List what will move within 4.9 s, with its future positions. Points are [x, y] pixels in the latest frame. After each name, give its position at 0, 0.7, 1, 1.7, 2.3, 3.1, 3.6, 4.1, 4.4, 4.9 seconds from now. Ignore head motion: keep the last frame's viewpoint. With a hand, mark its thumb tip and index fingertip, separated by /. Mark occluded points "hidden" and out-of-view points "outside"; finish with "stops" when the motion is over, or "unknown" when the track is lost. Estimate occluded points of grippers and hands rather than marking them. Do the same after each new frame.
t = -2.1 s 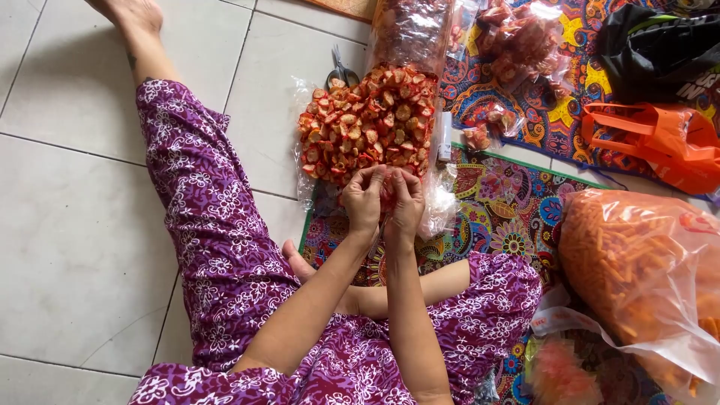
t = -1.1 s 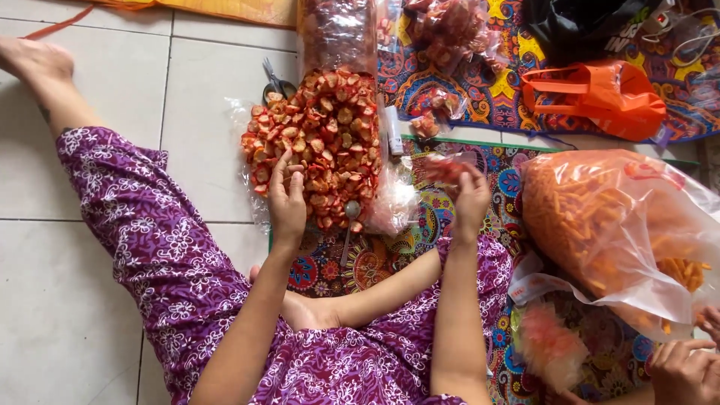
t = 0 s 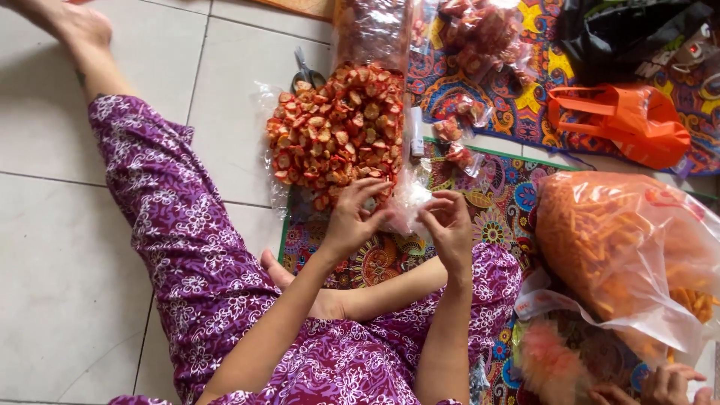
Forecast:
small clear plastic pouch: [405, 207] [387, 203] [388, 198] [372, 205] [372, 199] [364, 197] [356, 190] [323, 179] [311, 176] [305, 184]
metal spoon: [366, 223] [366, 223] [366, 223] [366, 223] [366, 223] [366, 223] [366, 223] [366, 223] [366, 223] [383, 206]
left hand: [398, 214]/[392, 184] [386, 198]/[376, 188] [377, 199]/[378, 201] [363, 175]/[371, 190] [377, 183]/[354, 175] [357, 175]/[349, 173] [376, 196]/[345, 174] [332, 168]/[299, 162] [299, 153]/[283, 158] [285, 161]/[275, 169]
right hand: [417, 212]/[433, 194] [387, 195]/[412, 176] [372, 206]/[398, 177] [374, 204]/[389, 178] [380, 202]/[390, 191] [375, 206]/[367, 208] [359, 205]/[364, 206] [389, 213]/[384, 205] [368, 246]/[350, 242] [376, 214]/[369, 211]

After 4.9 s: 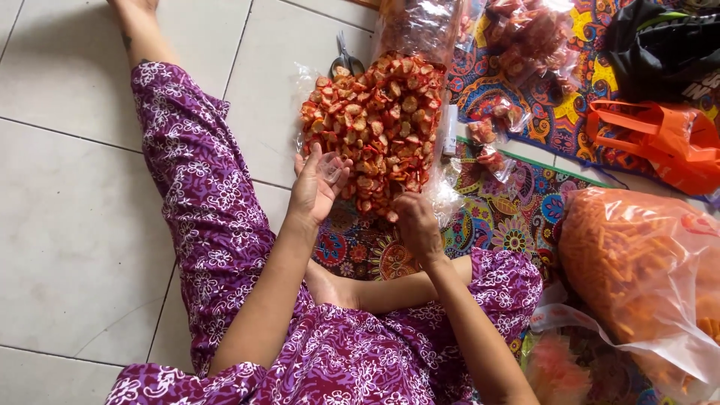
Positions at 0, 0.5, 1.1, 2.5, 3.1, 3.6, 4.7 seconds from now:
small clear plastic pouch: [331, 170] [328, 170] [347, 165] [361, 156] [387, 150] [390, 143] [367, 149]
metal spoon: [410, 200] [432, 184] [424, 184] [422, 155] [446, 142] [406, 126] [436, 146]
left hand: [315, 144]/[301, 151] [309, 146]/[298, 154] [329, 138]/[309, 146] [339, 127]/[321, 139] [366, 126]/[357, 147] [365, 125]/[355, 146] [345, 123]/[332, 139]
right hand: [399, 207]/[393, 203] [448, 179]/[455, 174] [434, 181]/[438, 177] [438, 156]/[448, 153] [479, 130]/[486, 114] [414, 118]/[405, 99] [455, 148]/[455, 136]

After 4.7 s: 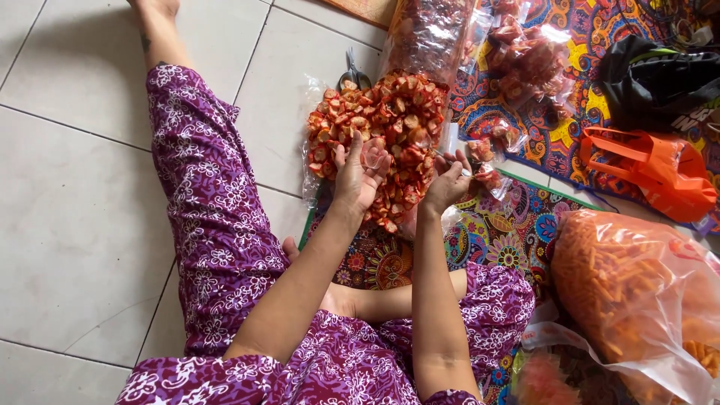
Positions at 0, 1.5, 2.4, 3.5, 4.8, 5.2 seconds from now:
small clear plastic pouch: [375, 158] [386, 153] [389, 150] [375, 156] [380, 153] [379, 164]
metal spoon: [442, 159] [453, 160] [466, 161] [436, 182] hidden [412, 247]
left hand: [355, 131]/[340, 146] [370, 125]/[355, 137] [368, 123]/[382, 135] [361, 124]/[353, 132] [360, 126]/[373, 131] [384, 154]/[373, 133]
right hand: [461, 161]/[461, 150] [483, 165]/[489, 155] [489, 170]/[485, 156] [459, 190]/[465, 183] [430, 225]/[421, 213] [381, 247]/[377, 225]

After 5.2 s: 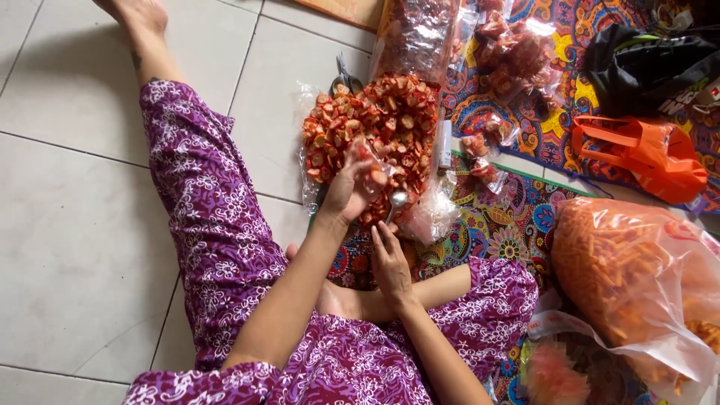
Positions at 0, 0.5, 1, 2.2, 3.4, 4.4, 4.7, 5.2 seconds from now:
small clear plastic pouch: [369, 165] [387, 186] [407, 189] [408, 208] [425, 181] [392, 180] [395, 191] [413, 177]
left hand: [373, 156]/[362, 135] [389, 172]/[389, 166] [389, 186]/[389, 186] [400, 195]/[405, 178] [406, 165]/[411, 159] [386, 164]/[387, 164] [378, 167]/[378, 169] [413, 189]/[405, 163]
right hand: [377, 248]/[372, 226] [389, 212]/[399, 206] [423, 194]/[423, 191] [431, 206]/[429, 204] [435, 181]/[442, 158] [401, 198]/[412, 179] [415, 195]/[426, 181] [422, 171]/[433, 161]

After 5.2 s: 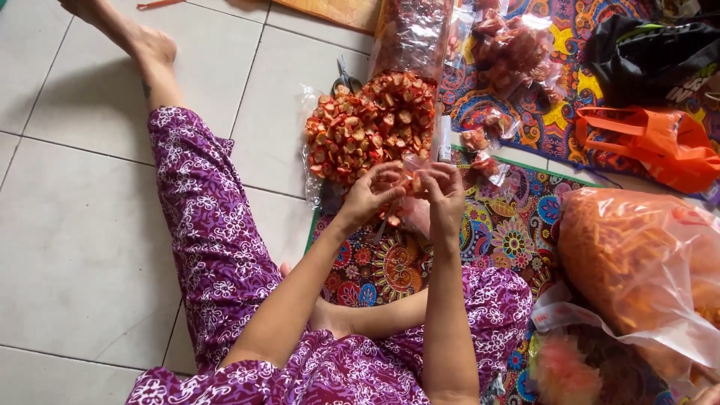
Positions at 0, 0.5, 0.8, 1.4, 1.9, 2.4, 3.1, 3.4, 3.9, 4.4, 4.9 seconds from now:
small clear plastic pouch: [411, 180] [401, 184] [406, 184] [407, 185] [400, 177] [388, 186] [398, 201] [398, 201] [396, 202] [400, 198] [393, 189]
left hand: [410, 193]/[402, 165] [392, 172]/[395, 170] [399, 179]/[400, 175] [405, 195]/[406, 184] [386, 161]/[388, 162] [390, 172]/[389, 177] [397, 193]/[400, 187] [395, 208]/[396, 191] [393, 191]/[392, 194] [400, 197]/[395, 190] [392, 192]/[387, 186]
right hand: [421, 173]/[431, 161] [414, 176]/[414, 177] [416, 164]/[414, 167] [405, 172]/[408, 162] [402, 194]/[407, 182] [395, 213]/[403, 192] [410, 185]/[410, 186] [397, 188]/[398, 188] [400, 196]/[408, 183] [407, 197]/[406, 186] [396, 204]/[402, 191]

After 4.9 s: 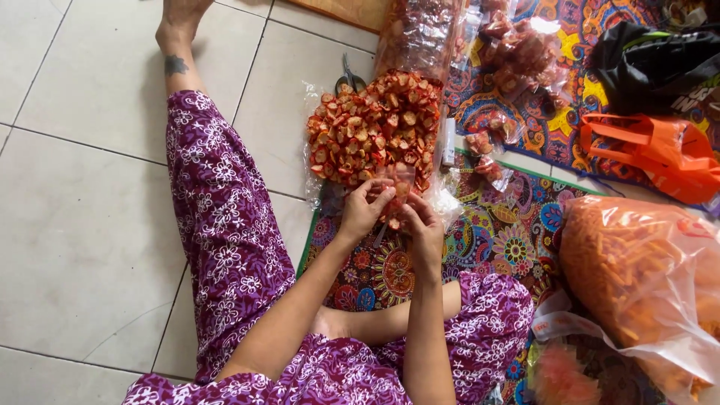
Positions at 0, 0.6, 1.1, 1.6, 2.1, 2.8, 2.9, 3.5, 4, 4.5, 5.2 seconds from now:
small clear plastic pouch: [397, 189] [417, 203] [403, 205] [399, 210] [408, 220] [390, 216] [390, 218] [393, 223] [394, 222] [389, 212] [381, 202]
left hand: [396, 192]/[392, 185] [348, 135]/[377, 121] [411, 207]/[407, 194] [404, 212]/[403, 208] [409, 223]/[409, 218] [388, 201]/[396, 205] [386, 202]/[391, 206] [397, 212]/[395, 210] [398, 212]/[396, 212] [391, 192]/[394, 195] [400, 201]/[392, 195]
right hand: [400, 205]/[406, 191] [429, 220]/[431, 201] [418, 219]/[421, 200] [410, 222]/[410, 206] [414, 216]/[417, 206] [397, 215]/[397, 212] [395, 213]/[395, 207] [396, 216]/[396, 213] [395, 215]/[405, 206] [406, 204]/[403, 201] [392, 218]/[409, 195]

